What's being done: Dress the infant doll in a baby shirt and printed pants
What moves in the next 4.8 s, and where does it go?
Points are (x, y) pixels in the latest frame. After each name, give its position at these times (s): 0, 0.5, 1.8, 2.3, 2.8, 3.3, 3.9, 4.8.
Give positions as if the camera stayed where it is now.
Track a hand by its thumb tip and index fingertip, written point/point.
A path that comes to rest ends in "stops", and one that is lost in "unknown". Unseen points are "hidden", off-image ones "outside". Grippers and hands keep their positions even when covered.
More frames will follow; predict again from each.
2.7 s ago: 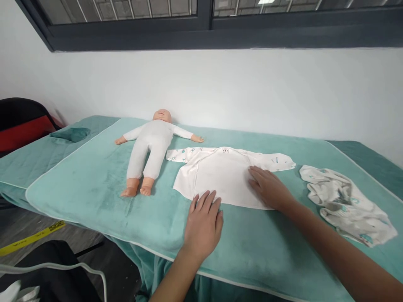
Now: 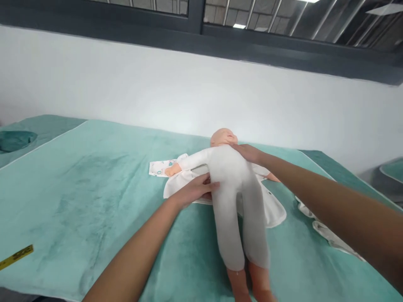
infant doll: (233, 172) (232, 179) (247, 183) (246, 184) (242, 183) (239, 181) (222, 185) (223, 189)
printed baby shirt: (205, 180) (205, 180) (211, 196) (209, 195) (209, 193) (205, 191) (207, 181) (208, 185)
left hand: (223, 184)/(225, 177) (210, 203)/(211, 201) (178, 171)/(177, 173) (192, 170)/(189, 171) (188, 170)/(184, 172) (194, 168)/(186, 171) (236, 166)/(230, 168) (199, 223)/(204, 224)
right hand: (228, 144)/(231, 153) (195, 161)/(196, 157) (196, 164)/(206, 164) (198, 168)/(198, 164) (265, 175)/(266, 185) (258, 170)/(251, 179) (243, 177)/(239, 180) (242, 180)/(236, 185)

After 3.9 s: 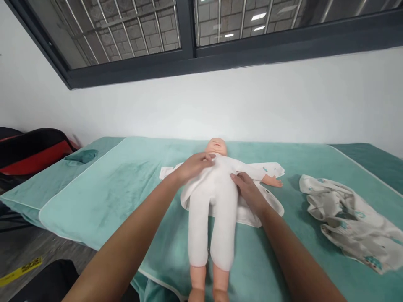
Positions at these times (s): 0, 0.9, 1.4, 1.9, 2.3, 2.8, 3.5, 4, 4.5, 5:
infant doll: (215, 182) (215, 186) (215, 187) (213, 185) (210, 180) (201, 180) (209, 177) (211, 189) stops
printed baby shirt: (198, 178) (202, 182) (202, 183) (203, 183) (244, 200) (235, 198) (250, 190) (218, 180) (216, 181) (211, 184)
left hand: (215, 164)/(211, 166) (188, 210)/(193, 212) (189, 209)/(193, 208) (192, 203)/(195, 208) (240, 170)/(249, 160) (229, 163)/(237, 162) (247, 171)/(248, 163) (211, 154)/(212, 155) (211, 183)/(207, 188) (192, 193)/(192, 186)
right hand: (231, 174)/(232, 178) (231, 177)/(230, 183) (230, 181)/(224, 176) (228, 182)/(223, 173) (230, 189)/(221, 172) (248, 174)/(252, 174) (262, 167)/(251, 156) (250, 207)/(226, 188) (231, 190)/(237, 199) (280, 220)/(279, 212)

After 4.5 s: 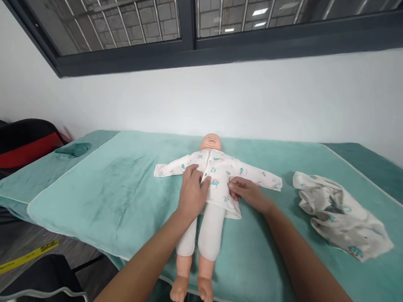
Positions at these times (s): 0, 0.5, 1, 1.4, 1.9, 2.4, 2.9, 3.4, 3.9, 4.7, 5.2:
infant doll: (209, 183) (209, 183) (206, 172) (208, 167) (209, 171) stops
printed baby shirt: (213, 176) (208, 179) (206, 163) (208, 159) stops
printed baby pants: (339, 215) (339, 215) (339, 215) (339, 215) (335, 204) (281, 213) (183, 192) (193, 192) (180, 207) (186, 248) (180, 238)
left hand: (208, 178)/(204, 183) (189, 188)/(189, 181) (196, 174)/(194, 164) (191, 171)/(193, 167) (185, 188)/(187, 186) (205, 211)/(206, 201) (142, 157)/(153, 153) (171, 189)/(172, 170) (168, 177)/(187, 170) (198, 207)/(176, 221) unknown
right hand: (228, 185)/(232, 193) (273, 214)/(273, 206) (214, 174)/(226, 162) (222, 177)/(227, 167) (291, 215)/(291, 205) (273, 195)/(272, 201) (211, 119)/(222, 138) (218, 57)/(209, 115) (177, 88)/(205, 138) (200, 145)/(189, 160) (212, 152)/(198, 168)

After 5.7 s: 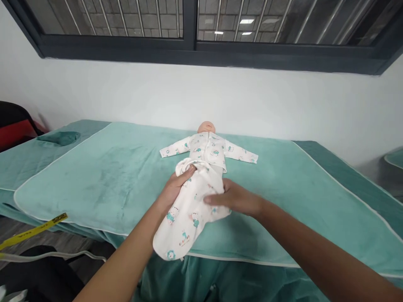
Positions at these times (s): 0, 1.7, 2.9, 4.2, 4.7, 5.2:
printed baby pants: (192, 206) (211, 200) (203, 190) (212, 184) (209, 183) (207, 184)
left hand: (197, 168)/(202, 168) (218, 182)/(222, 181) (199, 168)/(199, 166) (210, 176)/(210, 171) (207, 166)/(208, 166) (200, 164)/(203, 163)

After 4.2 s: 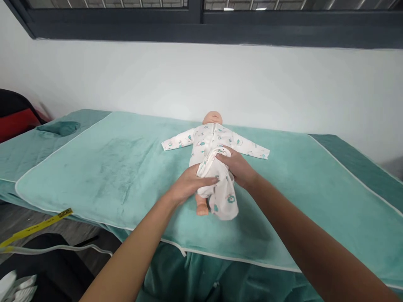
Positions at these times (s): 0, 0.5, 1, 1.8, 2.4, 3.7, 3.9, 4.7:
printed baby pants: (217, 183) (214, 182) (212, 183) (208, 211) (206, 208) (205, 187) (206, 187) (210, 188)
left hand: (216, 175)/(216, 169) (212, 164)/(214, 163) (205, 162)/(208, 159) (197, 216)/(195, 205) (194, 208)/(196, 204) (184, 166)/(186, 165) (201, 165)/(198, 156) (187, 171)/(190, 171)
right hand: (214, 154)/(211, 151) (213, 163)/(209, 156) (207, 165)/(204, 160) (204, 189)/(206, 188) (206, 188)/(207, 190) (215, 166)/(213, 164) (215, 164)/(216, 158) (232, 169)/(232, 167)

